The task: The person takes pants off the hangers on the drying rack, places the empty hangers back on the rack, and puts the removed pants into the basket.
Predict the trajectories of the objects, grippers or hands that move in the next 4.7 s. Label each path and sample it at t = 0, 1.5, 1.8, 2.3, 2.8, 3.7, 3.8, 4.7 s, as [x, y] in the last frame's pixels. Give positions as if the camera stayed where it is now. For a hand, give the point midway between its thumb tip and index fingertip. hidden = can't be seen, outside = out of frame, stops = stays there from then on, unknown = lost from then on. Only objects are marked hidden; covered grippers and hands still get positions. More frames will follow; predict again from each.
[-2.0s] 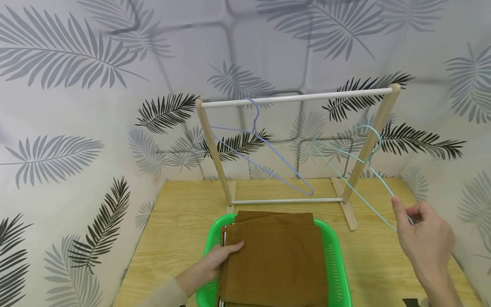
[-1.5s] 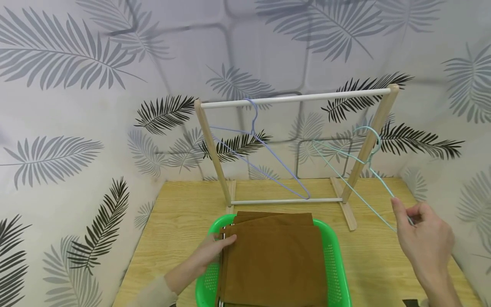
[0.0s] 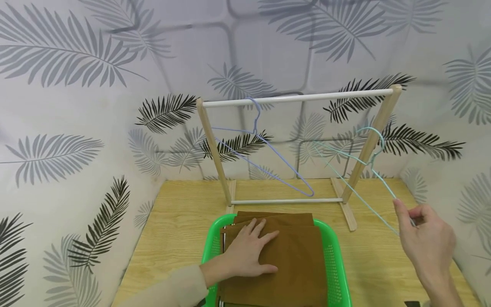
left hand: [277, 241] [277, 252] [276, 253] [278, 253] [298, 251] [304, 262] [304, 263] [305, 267]

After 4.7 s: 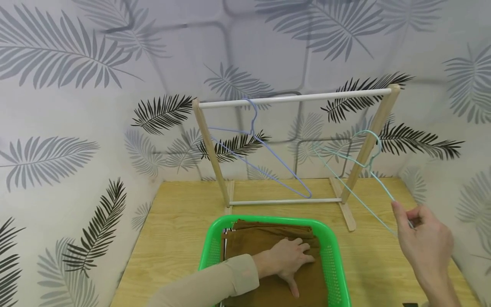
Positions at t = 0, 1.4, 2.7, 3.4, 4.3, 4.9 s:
left hand: [304, 268] [252, 256] [249, 261] [251, 253] [237, 200] [218, 168]

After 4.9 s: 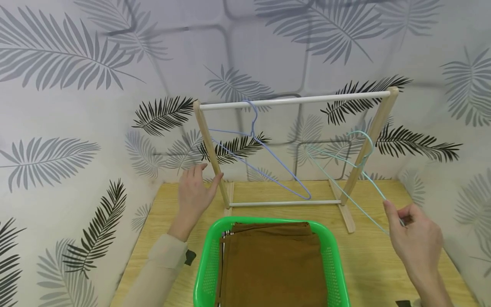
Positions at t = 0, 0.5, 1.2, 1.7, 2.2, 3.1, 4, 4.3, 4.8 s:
mint green wire hanger: [354, 179] [354, 179] [355, 179] [355, 180] [352, 178] [349, 165] [342, 146] [338, 141] [332, 140]
right hand: [381, 205] [381, 206] [382, 206] [380, 207] [379, 205] [378, 191] [372, 172] [366, 166] [359, 162]

